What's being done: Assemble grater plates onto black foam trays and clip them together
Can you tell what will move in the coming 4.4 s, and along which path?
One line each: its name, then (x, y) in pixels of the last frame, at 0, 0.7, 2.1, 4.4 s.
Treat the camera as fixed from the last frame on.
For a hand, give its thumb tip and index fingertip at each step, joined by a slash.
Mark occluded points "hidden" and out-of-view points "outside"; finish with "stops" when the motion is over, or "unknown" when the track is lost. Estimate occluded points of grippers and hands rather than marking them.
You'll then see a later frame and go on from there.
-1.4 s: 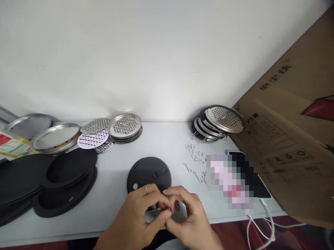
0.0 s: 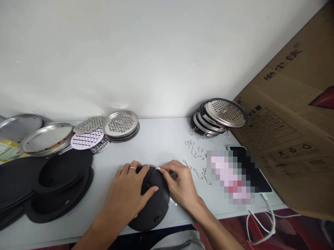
black round tray with grater plate: (148, 198) (146, 199) (146, 200) (207, 158)
small metal clip: (156, 167) (156, 168) (155, 170) (183, 183)
left hand: (151, 183)/(149, 169) (150, 166)/(153, 167) (148, 170)/(154, 171) (125, 193)/(124, 181)
right hand: (163, 168)/(158, 171) (161, 171)/(153, 169) (160, 175)/(152, 174) (217, 164)/(214, 161)

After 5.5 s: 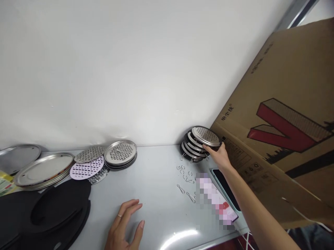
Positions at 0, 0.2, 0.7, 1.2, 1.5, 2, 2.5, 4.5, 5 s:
rimmed perforated steel plate: (121, 152) (121, 152) (121, 152) (121, 152) (122, 151) (152, 200) (159, 175) (160, 158) (160, 158)
flat steel grater disc: hidden hidden hidden hidden hidden hidden hidden (150, 191) (164, 184)
plain steel plate: (44, 169) (44, 169) (44, 169) (44, 169) (44, 169) (44, 169) (44, 169) (45, 163) (107, 190)
left hand: (138, 219)/(140, 206) (138, 218)/(140, 206) (139, 217)/(141, 204) (120, 166)/(122, 161) (121, 162)/(124, 160) (140, 221)/(150, 224) (103, 168)/(105, 164) (41, 167)/(41, 170) (82, 215)/(91, 215)
right hand: (203, 143)/(214, 137) (203, 144)/(213, 137) (202, 170)/(208, 162) (173, 213)/(172, 201) (173, 211)/(173, 200) (167, 227)/(167, 207) (167, 194)/(163, 195) (161, 195)/(160, 186) (176, 187)/(177, 180)

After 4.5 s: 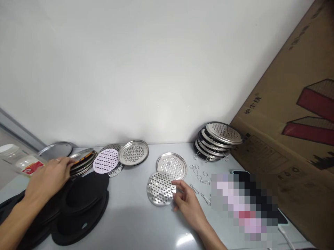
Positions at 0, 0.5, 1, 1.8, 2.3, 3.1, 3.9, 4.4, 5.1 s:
flat steel grater disc: (161, 188) (175, 183) (169, 204) (162, 208) (161, 208) stops
plain steel plate: (75, 157) (121, 183) (159, 210) stops
left hand: (71, 160)/(71, 162) (100, 203)/(107, 204) (144, 227)/(150, 222) (146, 225)/(149, 201) (146, 224)/(150, 201) (145, 221)/(148, 200) (144, 218)/(145, 198) (144, 218)/(145, 197) (146, 220)/(148, 199)
right hand: (172, 193)/(171, 184) (188, 187)/(189, 179) (182, 203)/(180, 193) (173, 213)/(171, 195) (172, 217)/(170, 196) (166, 222)/(164, 200) (166, 223)/(162, 202) (166, 223)/(161, 204) (166, 226)/(161, 210)

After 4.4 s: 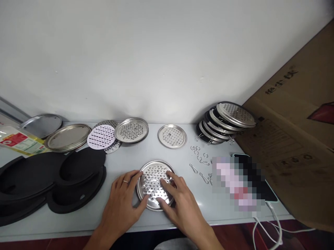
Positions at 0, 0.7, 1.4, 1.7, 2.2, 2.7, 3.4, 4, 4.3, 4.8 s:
flat steel grater disc: (156, 183) (157, 184) (158, 187) (158, 186) (156, 185) (157, 187) (156, 188) (156, 188) (155, 189) (153, 193)
plain steel plate: (157, 185) (157, 187) (157, 188) (156, 189) (156, 191) (156, 191) (156, 191) (157, 190) (155, 192) (153, 196)
left hand: (142, 192)/(143, 174) (144, 194)/(146, 176) (139, 179)/(142, 172) (142, 173)/(143, 173) (139, 181)/(141, 177) (141, 183)/(142, 176) (140, 184)/(141, 177) (139, 182)/(144, 170) (135, 194)/(139, 185) unknown
right hand: (163, 197)/(159, 180) (163, 199)/(159, 186) (163, 201)/(159, 186) (165, 201)/(159, 186) (169, 196)/(162, 183) (163, 206)/(157, 185) (153, 205)/(154, 188) (151, 209)/(154, 187) (151, 208)/(154, 188) (148, 214)/(151, 192)

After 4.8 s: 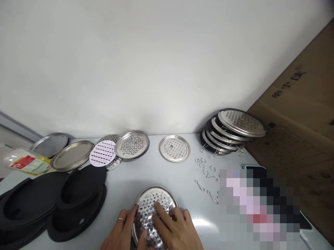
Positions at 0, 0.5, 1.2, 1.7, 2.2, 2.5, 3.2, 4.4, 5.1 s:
flat steel grater disc: (156, 216) (156, 214) (155, 215) (158, 216) (158, 218) (159, 218) (158, 222) (161, 219) (164, 220)
plain steel plate: (156, 220) (156, 218) (156, 219) (158, 219) (158, 221) (158, 222) (157, 226) (159, 223) (163, 222)
right hand: (151, 242)/(153, 215) (154, 234)/(153, 214) (157, 233)/(154, 215) (162, 235)/(162, 220) (159, 238)/(161, 220) (160, 238)/(162, 223) outside/(162, 225) outside/(164, 224) outside/(169, 226)

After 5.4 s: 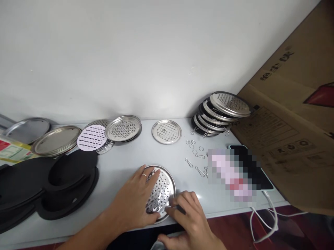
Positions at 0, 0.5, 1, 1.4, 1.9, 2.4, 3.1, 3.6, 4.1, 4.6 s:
left hand: (154, 213)/(160, 173) (155, 213)/(161, 172) (156, 209)/(162, 173) (154, 207)/(161, 174) (151, 205)/(163, 174) (152, 204)/(162, 180) (153, 207)/(162, 185) (153, 207)/(162, 184) (158, 196)/(155, 177) (160, 198)/(158, 172)
right hand: (157, 237)/(166, 213) (158, 233)/(164, 215) (161, 229)/(163, 210) (161, 225)/(163, 210) (160, 221)/(164, 207) (169, 216)/(167, 207) (163, 225)/(167, 220) (162, 228)/(165, 217) (175, 200)/(171, 197) (175, 200)/(172, 197)

